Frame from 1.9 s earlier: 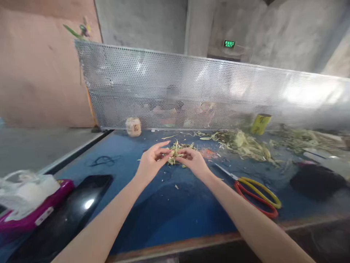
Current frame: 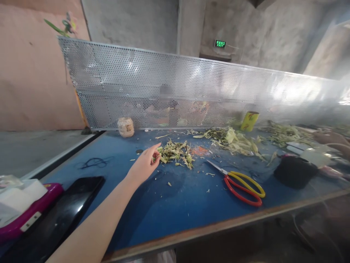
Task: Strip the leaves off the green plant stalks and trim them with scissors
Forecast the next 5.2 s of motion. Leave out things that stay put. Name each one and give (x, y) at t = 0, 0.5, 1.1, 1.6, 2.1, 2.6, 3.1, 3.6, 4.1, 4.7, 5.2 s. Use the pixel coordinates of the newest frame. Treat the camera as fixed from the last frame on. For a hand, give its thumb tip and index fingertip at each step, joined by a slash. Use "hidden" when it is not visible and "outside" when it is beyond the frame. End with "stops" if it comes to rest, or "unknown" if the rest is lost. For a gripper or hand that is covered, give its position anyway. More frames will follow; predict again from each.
green plant stalk: (161, 151) (160, 152) (169, 136) (168, 155) (169, 153) (169, 153) (171, 152) (169, 154) (169, 155) stops
left hand: (158, 157)/(161, 144) (158, 158)/(161, 146) (156, 153)/(155, 142) (165, 158)/(166, 148) (165, 159)/(169, 148) (163, 158)/(170, 144) (166, 159)/(169, 141) (167, 160)/(168, 139) (168, 163)/(171, 142) (165, 161)/(165, 136) (167, 163)/(166, 137)

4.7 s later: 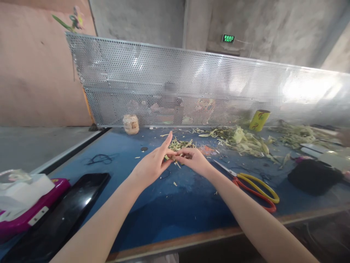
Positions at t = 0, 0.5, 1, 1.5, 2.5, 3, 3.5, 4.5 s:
left hand: (172, 160)/(172, 134) (173, 162)/(173, 135) (173, 161)/(178, 139) (173, 162)/(167, 131) (175, 156)/(171, 133) (175, 156)/(179, 144) (176, 158)/(178, 149) (175, 160)/(181, 142)
right hand: (175, 158)/(173, 160) (177, 158)/(177, 160) (178, 160)/(176, 162) (181, 157)/(178, 159) (179, 154)/(178, 152) (179, 153)/(179, 154) (177, 154)/(175, 159) (177, 158)/(172, 159)

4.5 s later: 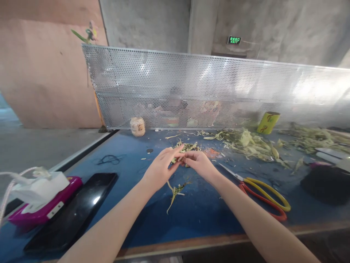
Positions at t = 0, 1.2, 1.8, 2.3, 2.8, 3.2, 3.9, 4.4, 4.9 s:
green plant stalk: (180, 157) (179, 159) (180, 156) (181, 155) (171, 150) (169, 147) (180, 152) (179, 155) (179, 157)
thin leafy green sprig: (175, 193) (175, 193) (175, 193) (175, 193) (175, 193) (174, 174) hidden hidden hidden
left hand: (179, 162)/(185, 144) (184, 164)/(184, 143) (178, 159)/(181, 139) (180, 160)/(183, 141) (170, 153)/(160, 130) (167, 148)/(156, 130) (176, 154)/(166, 135) (177, 155)/(170, 138) (178, 157)/(167, 138)
right hand: (181, 160)/(177, 160) (180, 160)/(189, 162) (180, 158)/(180, 160) (182, 156)/(185, 159) (177, 181)/(173, 171) (179, 176)/(178, 173) (183, 159)/(178, 153) (181, 159)/(175, 152) (179, 162)/(173, 156)

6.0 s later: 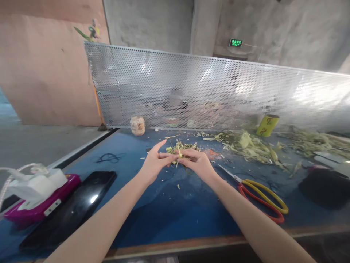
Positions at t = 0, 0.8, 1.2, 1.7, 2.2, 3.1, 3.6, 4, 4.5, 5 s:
green plant stalk: (180, 155) (181, 158) (180, 159) (181, 157) (181, 158) (180, 159) (178, 156) (160, 146) (154, 144) (161, 146)
left hand: (178, 156)/(166, 141) (179, 158)/(167, 143) (180, 159)/(168, 136) (180, 160)/(167, 137) (180, 159)/(169, 136) (181, 158)/(166, 136) (177, 153)/(162, 134) (162, 143)/(143, 130) (154, 141)/(137, 129) (161, 145)/(149, 131)
right hand: (178, 160)/(175, 153) (179, 163)/(182, 163) (178, 165)/(180, 163) (178, 162)/(181, 160) (179, 163)/(184, 163) (178, 166)/(178, 165) (181, 156)/(176, 158) (173, 171)/(167, 156) (171, 169)/(162, 152) (174, 148)/(176, 139)

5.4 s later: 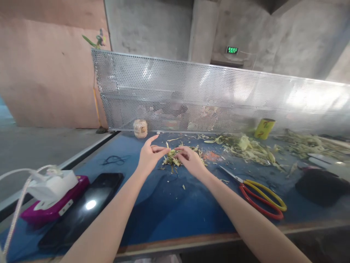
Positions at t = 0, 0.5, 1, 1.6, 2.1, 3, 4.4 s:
green plant stalk: (171, 153) (176, 161) (180, 163) (180, 164) (178, 163) (166, 149) (178, 160)
left hand: (170, 149)/(159, 136) (176, 156)/(169, 138) (178, 156)/(173, 139) (180, 159)/(175, 141) (177, 155)/(171, 141) (166, 144)/(155, 135) (178, 156)/(170, 143)
right hand: (177, 157)/(175, 151) (176, 162)/(174, 160) (181, 162)/(177, 164) (181, 162)/(175, 166) (179, 159)/(174, 162) (170, 172)/(168, 161) (184, 149)/(187, 142)

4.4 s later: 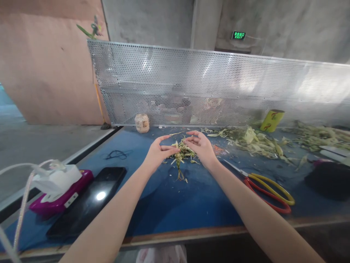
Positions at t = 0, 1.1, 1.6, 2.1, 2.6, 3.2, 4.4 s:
right hand: (185, 142)/(189, 135) (184, 145)/(186, 136) (184, 145)/(186, 135) (184, 145)/(186, 136) (183, 146)/(185, 137) (183, 147)/(184, 139) (178, 162)/(169, 164)

